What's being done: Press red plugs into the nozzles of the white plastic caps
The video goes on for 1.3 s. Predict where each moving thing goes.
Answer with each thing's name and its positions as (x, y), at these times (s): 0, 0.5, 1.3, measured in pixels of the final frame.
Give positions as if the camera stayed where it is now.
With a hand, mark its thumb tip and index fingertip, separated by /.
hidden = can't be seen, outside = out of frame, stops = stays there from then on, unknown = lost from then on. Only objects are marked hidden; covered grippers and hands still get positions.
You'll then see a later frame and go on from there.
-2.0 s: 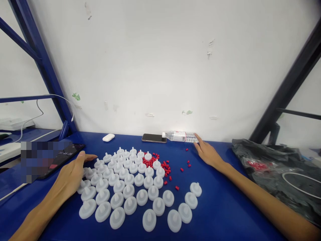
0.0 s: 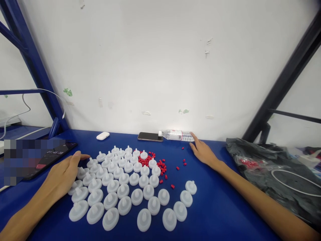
left hand: (80, 152)/(89, 158) (80, 153)/(89, 157) (79, 156)/(78, 155)

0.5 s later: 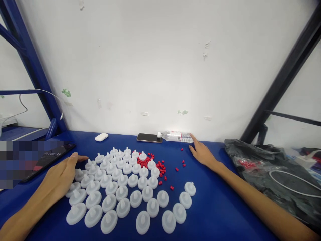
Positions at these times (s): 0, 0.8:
left hand: (78, 154)/(88, 159) (77, 157)/(76, 156)

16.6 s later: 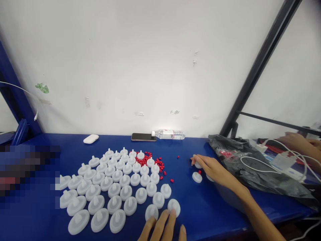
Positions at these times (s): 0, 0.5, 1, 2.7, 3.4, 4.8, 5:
white plastic cap: (174, 207) (174, 207) hidden (189, 162) (182, 171) stops
white plastic cap: (151, 213) (151, 213) (151, 213) (151, 213) hidden (155, 178) (155, 174)
small red plug: (172, 181) (172, 181) (172, 181) (172, 181) (172, 181) (166, 177) (165, 176)
right hand: (195, 155)/(192, 165) (183, 155)/(180, 155) (181, 154)/(180, 155) (180, 160)/(181, 164) (174, 175)/(173, 173) (166, 178)/(163, 177) (167, 176)/(164, 176)

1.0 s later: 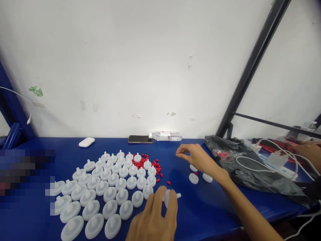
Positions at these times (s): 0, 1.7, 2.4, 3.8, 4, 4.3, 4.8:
white plastic cap: hidden (184, 164) (177, 173) stops
white plastic cap: (147, 217) (147, 217) hidden (151, 180) (151, 176) (154, 176) (157, 188)
small red plug: (169, 183) (169, 183) (169, 183) (161, 179) (160, 178) (168, 179) (180, 179)
right hand: (177, 155)/(176, 157) (176, 162)/(177, 166) (170, 177)/(170, 175) (161, 180)/(158, 180) (162, 178)/(159, 178) (162, 182)/(158, 182) (160, 193)/(157, 193)

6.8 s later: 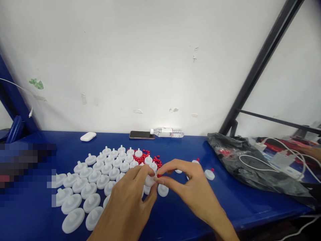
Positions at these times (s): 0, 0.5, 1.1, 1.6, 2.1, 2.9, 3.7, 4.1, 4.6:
white plastic cap: (150, 179) (156, 174) (158, 178) (180, 180) hidden hidden hidden hidden hidden
white plastic cap: (163, 189) (163, 189) (163, 189) (163, 189) (167, 198) (153, 173) (166, 172) (170, 176) (176, 173)
small red plug: (159, 175) (161, 177) (175, 176) (182, 175) hidden hidden hidden hidden hidden
left hand: (150, 180)/(154, 180) (164, 177)/(159, 162) (169, 180)/(166, 167) (160, 186)/(161, 179) (158, 204)/(168, 200) (152, 177)/(155, 165) (155, 177)/(159, 165) (145, 182)/(148, 182) (151, 191)/(156, 191)
right hand: (158, 178)/(157, 177) (160, 179)/(158, 177) (165, 185)/(160, 182) (180, 176)/(177, 175) (161, 178)/(160, 184) (162, 170)/(159, 170) (166, 172)/(163, 164) (168, 167)/(166, 170) (174, 167)/(170, 163)

